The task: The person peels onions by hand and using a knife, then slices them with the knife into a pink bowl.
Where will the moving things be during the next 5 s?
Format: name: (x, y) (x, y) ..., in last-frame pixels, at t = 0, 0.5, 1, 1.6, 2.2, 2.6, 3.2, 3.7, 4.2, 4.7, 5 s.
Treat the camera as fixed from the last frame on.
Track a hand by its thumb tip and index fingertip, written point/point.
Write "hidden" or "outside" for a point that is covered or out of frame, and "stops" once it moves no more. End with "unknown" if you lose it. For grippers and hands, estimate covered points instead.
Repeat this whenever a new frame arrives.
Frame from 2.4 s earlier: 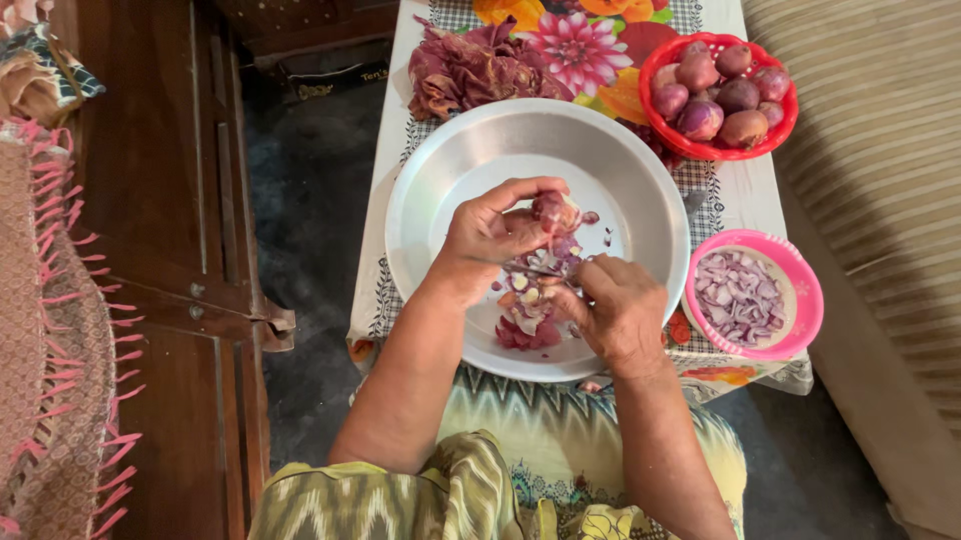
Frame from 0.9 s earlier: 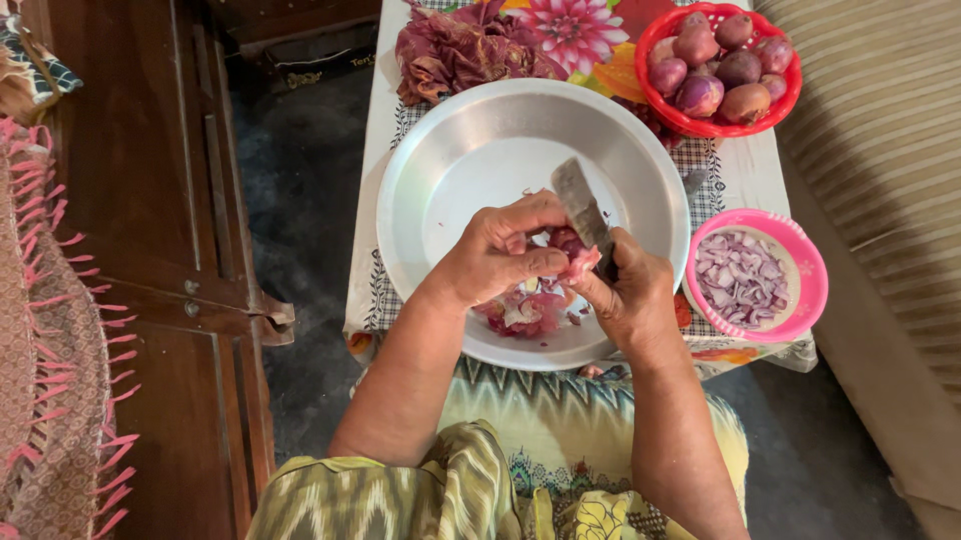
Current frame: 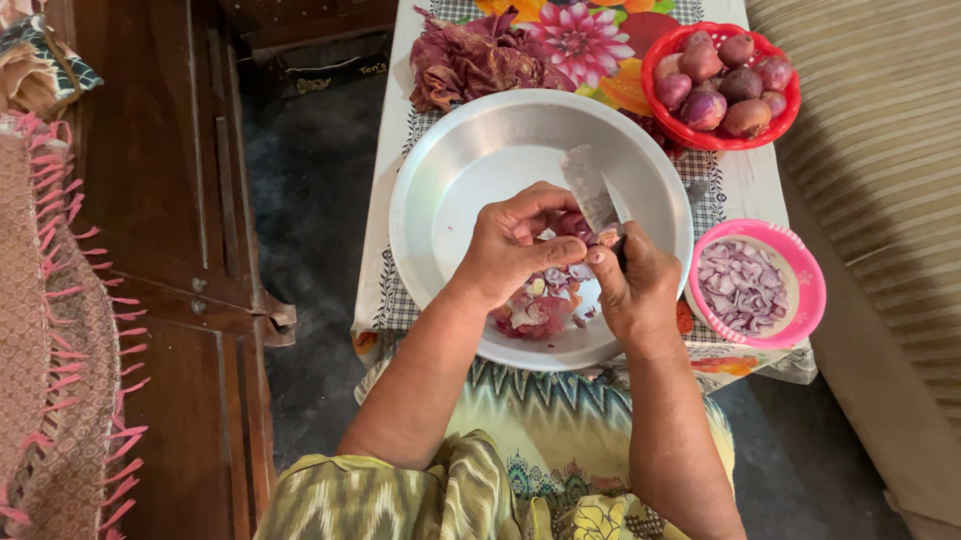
small red onion: (574, 229) (579, 225) (505, 174) (557, 226) (579, 235) (586, 230) (573, 217) (530, 185) (564, 231) (531, 178) (534, 191)
kitchen knife: (596, 202) (581, 257) (563, 219) (588, 189) (583, 192) (580, 195) (518, 265) (585, 233) (561, 222) (557, 232) (582, 183)
left hand: (575, 251)/(582, 208) (564, 229)/(582, 199) (483, 182)/(496, 140) (539, 228)/(567, 197) (563, 243)/(582, 209) (570, 238)/(584, 197) (551, 227)/(570, 197) (518, 208)/(527, 157) (554, 248)/(569, 217) (510, 182)/(520, 156) (521, 174)/(537, 166)
right hand: (588, 247)/(606, 252) (563, 262)/(603, 265) (593, 241)/(598, 256) (559, 273)/(605, 251) (565, 256)/(599, 251) (578, 246)/(602, 252) (538, 284)/(588, 288) (573, 262)/(610, 258) (565, 253)/(600, 250) (566, 260)/(589, 256) (577, 245)/(600, 223)

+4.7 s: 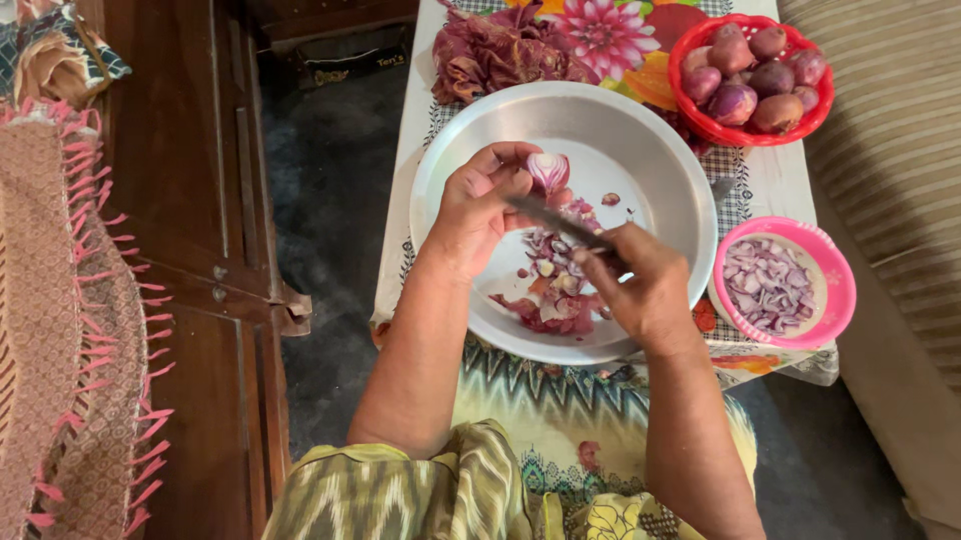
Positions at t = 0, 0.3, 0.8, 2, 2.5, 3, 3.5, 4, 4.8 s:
small red onion: (547, 174) (549, 187) (586, 216) (592, 226) (602, 217) (562, 188) (565, 196) (593, 214) (601, 215)
kitchen knife: (571, 229) (597, 180) (598, 182) (600, 182) (632, 181) (555, 240) (630, 175) (640, 190) (635, 200)
left hand: (526, 178)/(535, 152) (536, 170)/(552, 162) (577, 226)/(590, 188) (584, 232)/(602, 194) (586, 208)/(596, 200) (541, 191)/(553, 158) (555, 207)/(563, 159) (587, 232)/(599, 187) (597, 231)/(606, 191)
right hand: (580, 258)/(603, 253) (592, 243)/(614, 220) (577, 245)/(629, 228) (615, 227)/(593, 253) (631, 215)/(653, 227) (574, 261)/(597, 251) (618, 231)/(631, 227) (615, 229)/(620, 216) (623, 231)/(633, 232)

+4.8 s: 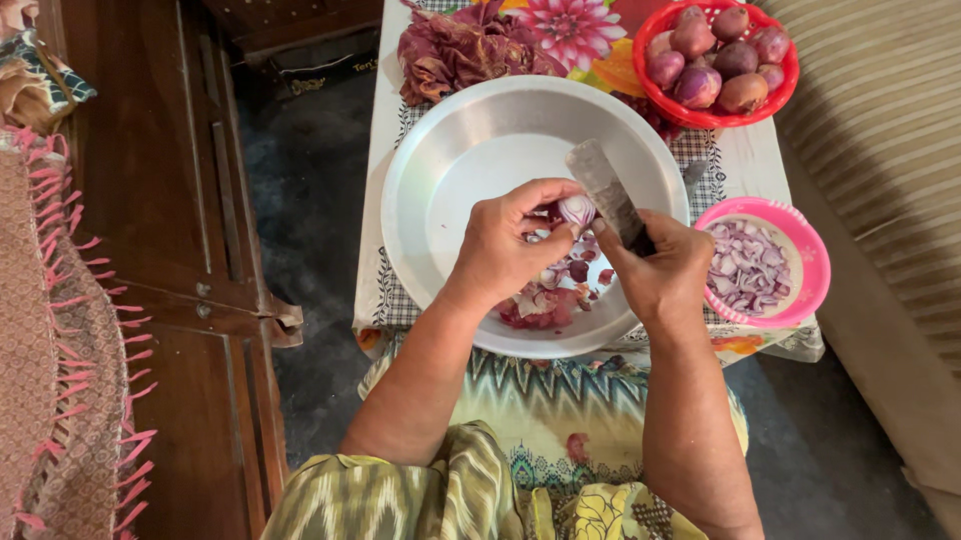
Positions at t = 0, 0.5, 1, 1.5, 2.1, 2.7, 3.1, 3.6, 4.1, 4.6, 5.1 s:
small red onion: (575, 213) (581, 221) (569, 220) (547, 229) (546, 238) (556, 236) (549, 223) (539, 203) (561, 236) (545, 231) (526, 190)
kitchen knife: (610, 195) (644, 173) (635, 244) (615, 176) (561, 206) (565, 202) (583, 220) (561, 235) (576, 194) (570, 230) (586, 200)
left hand: (572, 228)/(578, 188) (574, 237)/(585, 195) (563, 245)/(582, 193) (530, 243)/(553, 193) (531, 245)/(554, 189) (536, 246)/(556, 192) (555, 238)/(571, 193) (525, 228)/(538, 173) (550, 233)/(565, 212) (555, 237)/(571, 205) (510, 192)/(521, 158)
right hand: (600, 227)/(611, 228) (615, 222)/(614, 223) (629, 220)/(625, 221) (623, 225)/(604, 225) (555, 264)/(578, 256) (569, 258)/(589, 274) (593, 247)/(614, 257) (579, 251)/(596, 254) (564, 262)/(595, 232) (571, 252)/(606, 251) (587, 243)/(598, 226)

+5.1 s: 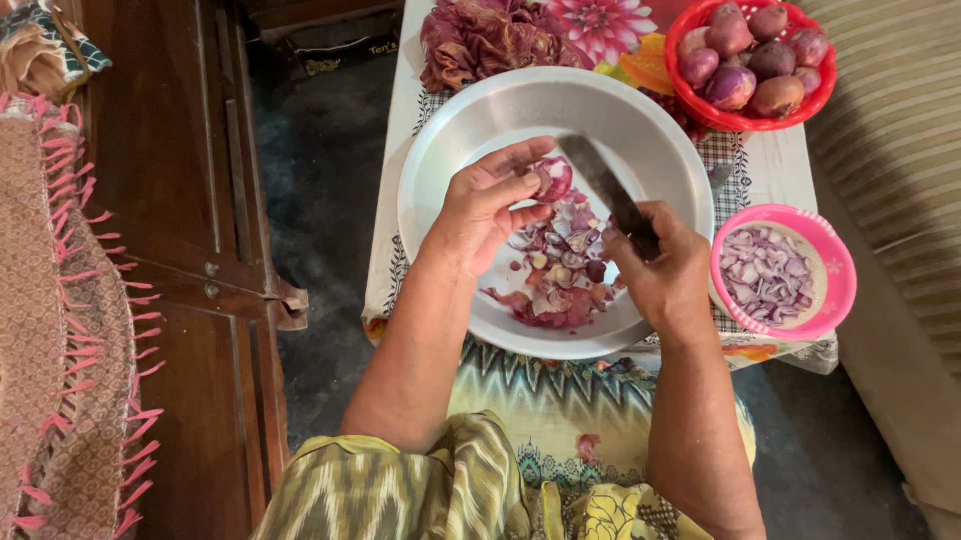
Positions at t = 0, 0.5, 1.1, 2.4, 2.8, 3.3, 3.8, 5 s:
small red onion: (550, 179) (560, 178) (599, 221) (602, 226) (574, 224) (545, 187) (552, 218) (578, 212)
kitchen knife: (610, 192) (628, 161) (647, 181) (675, 163) (723, 135) (610, 163) (592, 178) (599, 178)
left hand: (534, 179)/(547, 145) (541, 176)/(557, 167) (592, 207)/(587, 211) (584, 214)/(601, 202) (568, 236)/(585, 198) (519, 193)/(550, 155) (528, 210)/(556, 184) (557, 218)/(577, 174)
right hand: (607, 235)/(620, 219) (602, 238)/(623, 202) (629, 229)/(636, 225) (636, 222)/(637, 213) (653, 207)/(656, 201) (606, 231)/(620, 220) (563, 260)/(587, 236) (600, 229)/(616, 256)

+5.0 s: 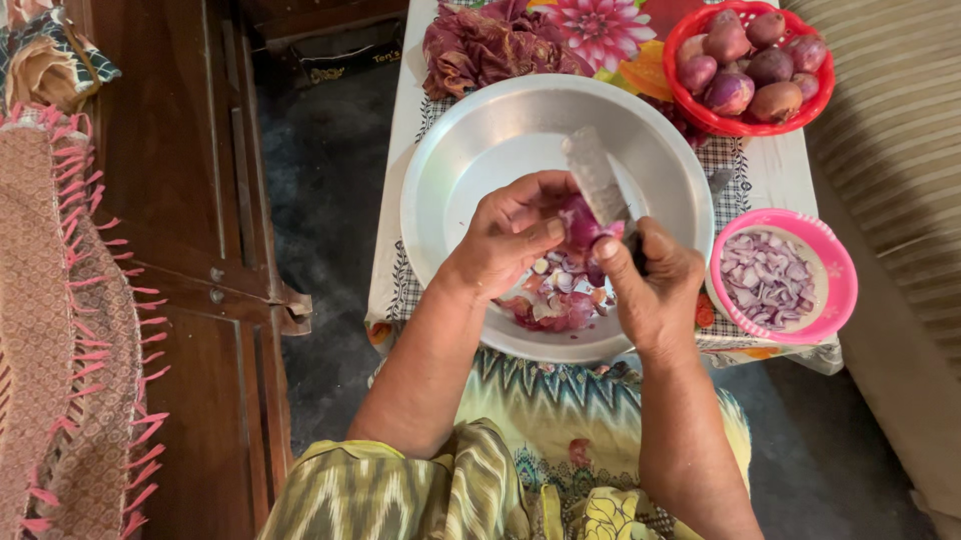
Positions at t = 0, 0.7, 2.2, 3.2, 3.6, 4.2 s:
small red onion: (580, 222) (594, 189) (590, 187) (584, 204) (593, 217) (591, 210)
kitchen knife: (601, 187) (621, 231) (586, 203) (642, 172) (612, 185) (609, 185)
left hand: (559, 227)/(579, 184) (592, 209)/(586, 164) (581, 200)/(584, 164) (578, 225)/(586, 173) (586, 244)/(590, 189) (595, 233)/(593, 187)
right hand: (601, 238)/(618, 265) (612, 224)/(637, 242) (591, 231)/(634, 244) (610, 247)/(636, 219) (589, 252)/(639, 223) (623, 229)/(612, 257)

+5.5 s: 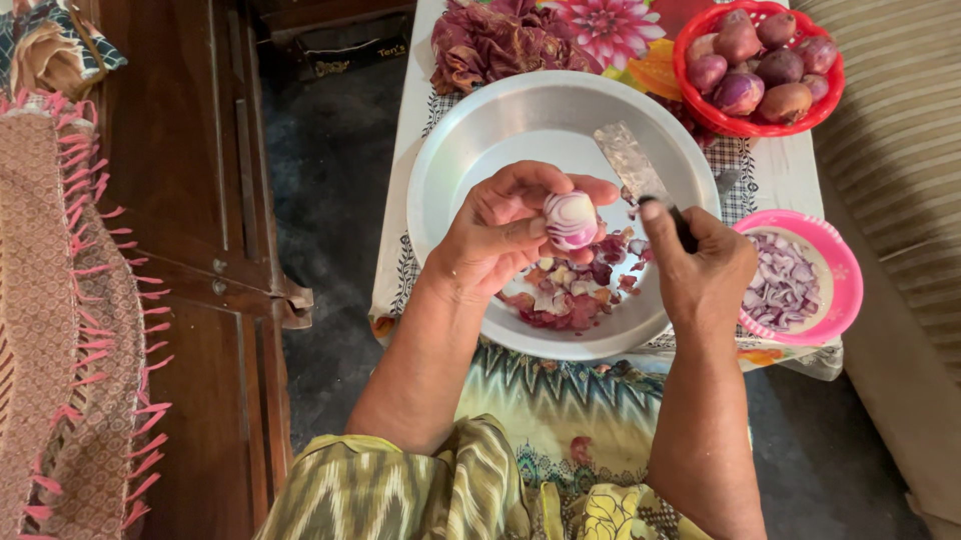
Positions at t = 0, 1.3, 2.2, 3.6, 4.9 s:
small red onion: (571, 219) (536, 172) (567, 190) (619, 220) (535, 170)
kitchen knife: (641, 180) (936, 217) (663, 179) (614, 182) (699, 145)
pink bowl of sliced onions: (788, 278) (808, 250) (593, 251) stops
left hand: (544, 225)/(563, 183) (533, 171)/(533, 148) (566, 201)/(574, 169) (607, 231)/(616, 198) (540, 167)/(542, 147)
right hand: (650, 206)/(664, 238) (858, 277)/(877, 283) (650, 231)/(694, 210) (622, 245)/(612, 234) (703, 207)/(683, 215)

